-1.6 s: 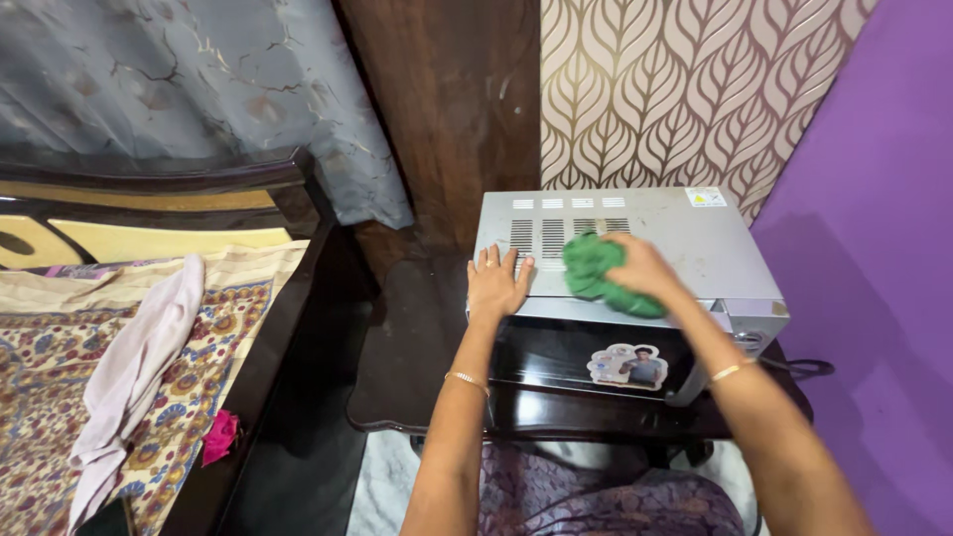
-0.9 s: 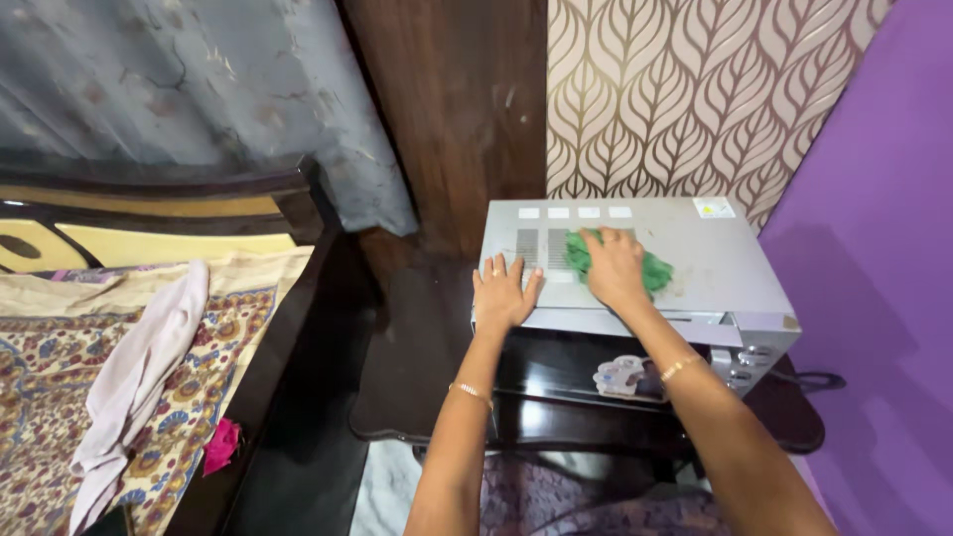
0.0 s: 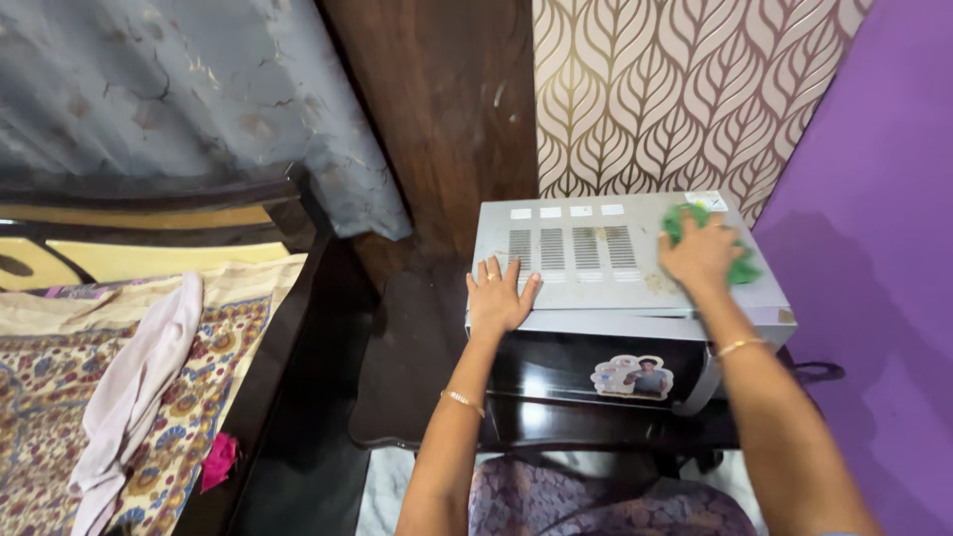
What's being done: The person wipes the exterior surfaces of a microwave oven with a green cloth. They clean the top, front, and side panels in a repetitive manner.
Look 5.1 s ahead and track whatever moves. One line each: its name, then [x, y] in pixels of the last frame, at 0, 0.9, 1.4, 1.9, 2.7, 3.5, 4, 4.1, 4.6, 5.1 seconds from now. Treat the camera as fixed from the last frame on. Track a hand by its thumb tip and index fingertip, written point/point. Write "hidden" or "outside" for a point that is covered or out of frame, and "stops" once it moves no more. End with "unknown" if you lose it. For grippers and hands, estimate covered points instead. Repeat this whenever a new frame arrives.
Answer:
green cloth: [706, 243] [733, 249] [630, 275] [669, 257] [557, 243] [760, 254] [609, 249] [565, 263] [681, 257] [678, 234]
right hand: [663, 238]/[687, 212] [703, 254]/[710, 219] [602, 284]/[606, 249] [646, 274]/[640, 243] [531, 259]/[522, 231] [731, 258]/[743, 227] [573, 259]/[579, 229] [539, 280]/[531, 247] [657, 273]/[652, 242] [646, 243]/[646, 218]

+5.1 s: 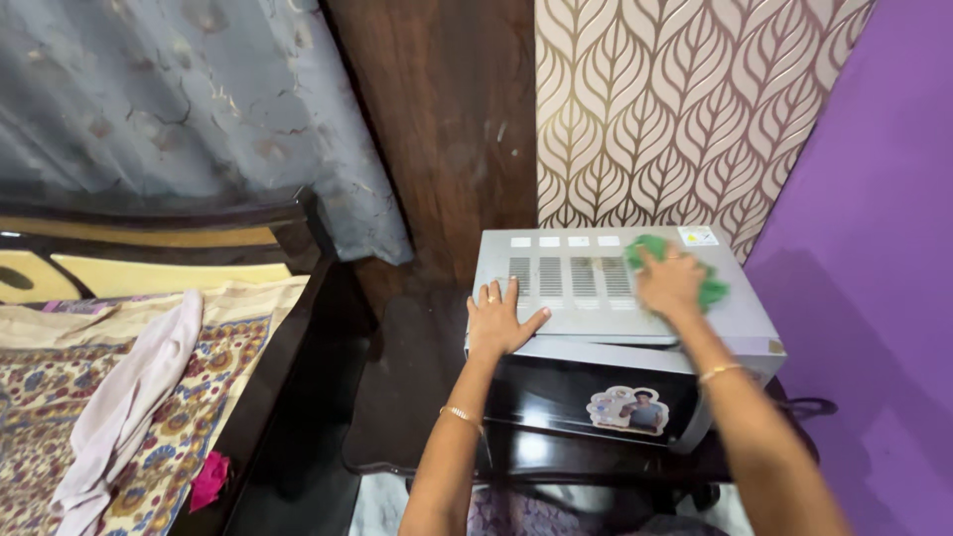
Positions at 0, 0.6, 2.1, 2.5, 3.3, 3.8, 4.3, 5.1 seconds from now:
green cloth: [672, 268] [594, 299] [690, 329] [657, 352] [603, 365] [608, 485] [614, 368] [684, 355]
right hand: [641, 276]/[640, 251] [581, 319]/[569, 295] [675, 341]/[677, 310] [641, 372]/[636, 351] [576, 402]/[584, 361] [607, 484]/[583, 446] [611, 365]/[607, 330] [667, 358]/[683, 321]

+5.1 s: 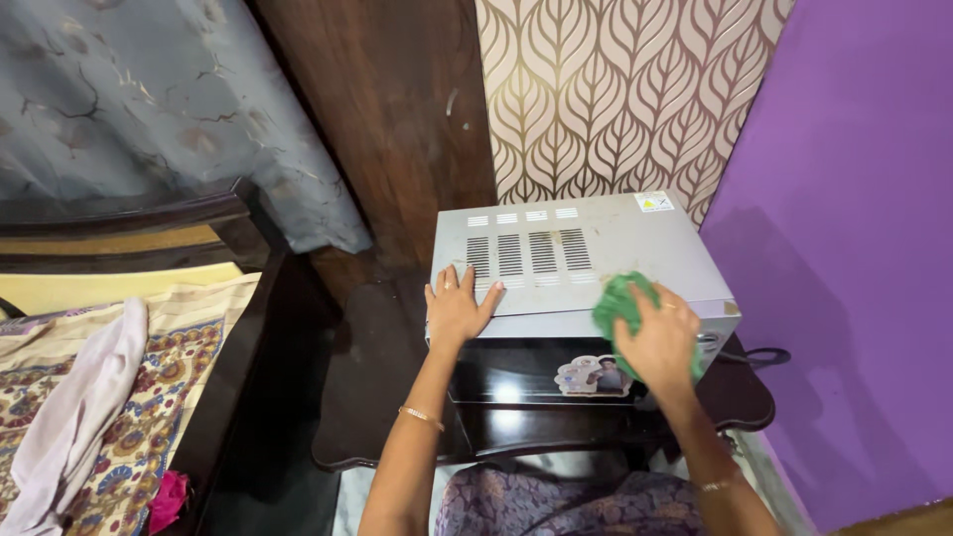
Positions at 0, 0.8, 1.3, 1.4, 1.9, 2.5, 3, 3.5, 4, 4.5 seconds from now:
green cloth: [636, 317] [633, 281] [546, 266] [509, 283] [652, 260] [658, 259] stops
right hand: [620, 322]/[633, 284] [615, 284]/[623, 253] [512, 276]/[524, 246] [481, 286]/[482, 264] [629, 265]/[638, 234] [643, 261]/[654, 232] stops

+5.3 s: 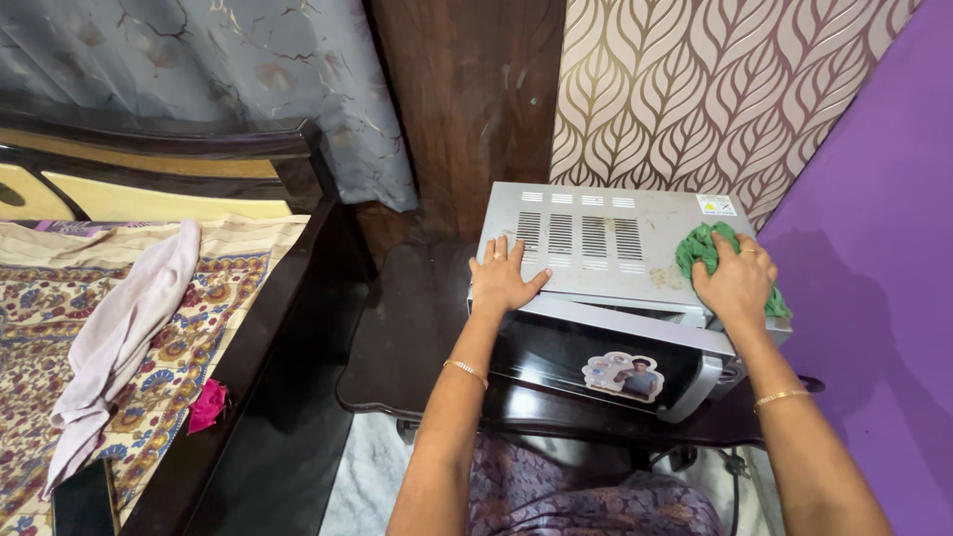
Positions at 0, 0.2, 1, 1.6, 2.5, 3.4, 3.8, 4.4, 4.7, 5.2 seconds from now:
green cloth: [719, 259] [720, 259] [711, 263] [595, 278] [559, 244] [716, 260] [558, 298] [597, 366] [593, 354] [532, 371]
left hand: [550, 274]/[518, 239] [550, 273]/[518, 238] [550, 274]/[518, 239] [544, 267]/[521, 242] [543, 259]/[513, 229] [546, 264]/[512, 241] [516, 245]/[516, 236] [538, 260]/[522, 245] stops
right hand: [700, 263]/[717, 234] [700, 263]/[717, 233] [685, 263]/[703, 235] [574, 297]/[576, 266] [525, 257]/[534, 226] [680, 259]/[699, 235] [519, 311]/[525, 281] [590, 393]/[568, 379] [588, 375]/[564, 361] [527, 394]/[500, 379]

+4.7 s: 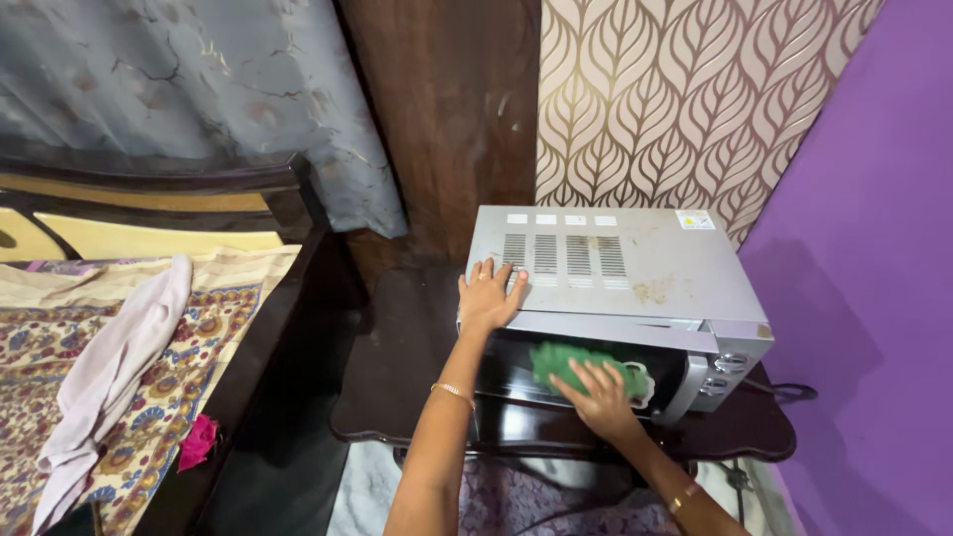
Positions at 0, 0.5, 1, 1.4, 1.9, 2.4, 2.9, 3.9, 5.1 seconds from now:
green cloth: [582, 371] [524, 390] [596, 353] [607, 392] [657, 303] [555, 306] [676, 297] [600, 271] [598, 272]
left hand: [524, 275]/[508, 263] [525, 277]/[510, 264] [544, 301]/[508, 266] [543, 298]/[507, 263] [542, 298]/[507, 261] [524, 279]/[509, 263] [528, 286]/[505, 264] [536, 291]/[507, 264] [532, 293]/[504, 263]
right hand: [578, 392]/[554, 379] [520, 414]/[493, 399] [592, 377]/[574, 361] [602, 408]/[590, 393] [655, 330]/[663, 299] [530, 316]/[538, 282] [667, 303]/[673, 271] [587, 282]/[598, 248] [582, 280]/[596, 246]

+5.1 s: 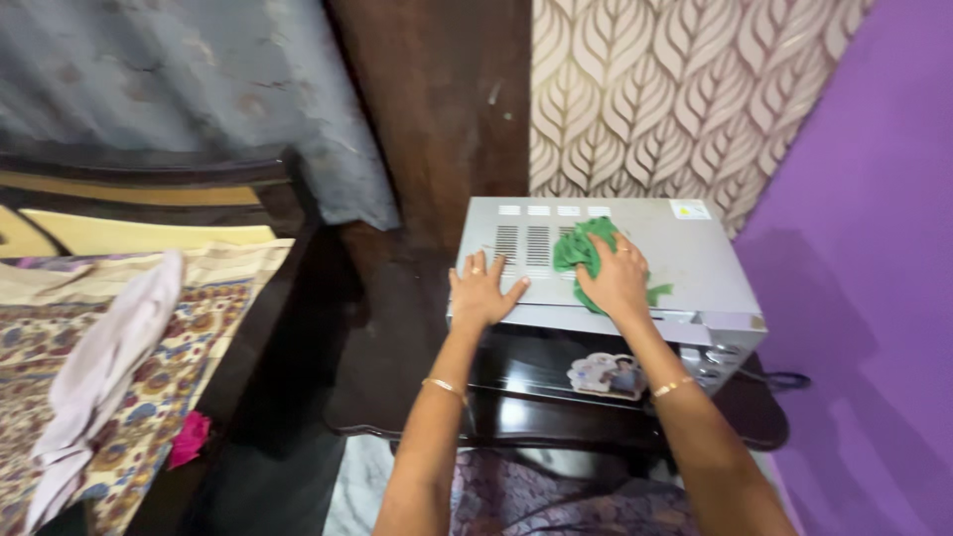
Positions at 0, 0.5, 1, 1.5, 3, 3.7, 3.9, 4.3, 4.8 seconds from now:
green cloth: [594, 259] [597, 256] [586, 260] [569, 255] [642, 210] [559, 253] [543, 260] [704, 245] [645, 263]
left hand: [528, 282]/[499, 253] [532, 281]/[502, 251] [531, 276]/[503, 253] [529, 275]/[499, 252] [530, 284]/[491, 238] [529, 267]/[498, 231] stops
right hand: [578, 267]/[591, 233] [583, 267]/[594, 232] [562, 276]/[571, 237] [557, 270]/[553, 237] [620, 214]/[631, 194] [538, 273]/[538, 246] [532, 281]/[526, 252] [684, 255]/[696, 226] [622, 285]/[625, 258]

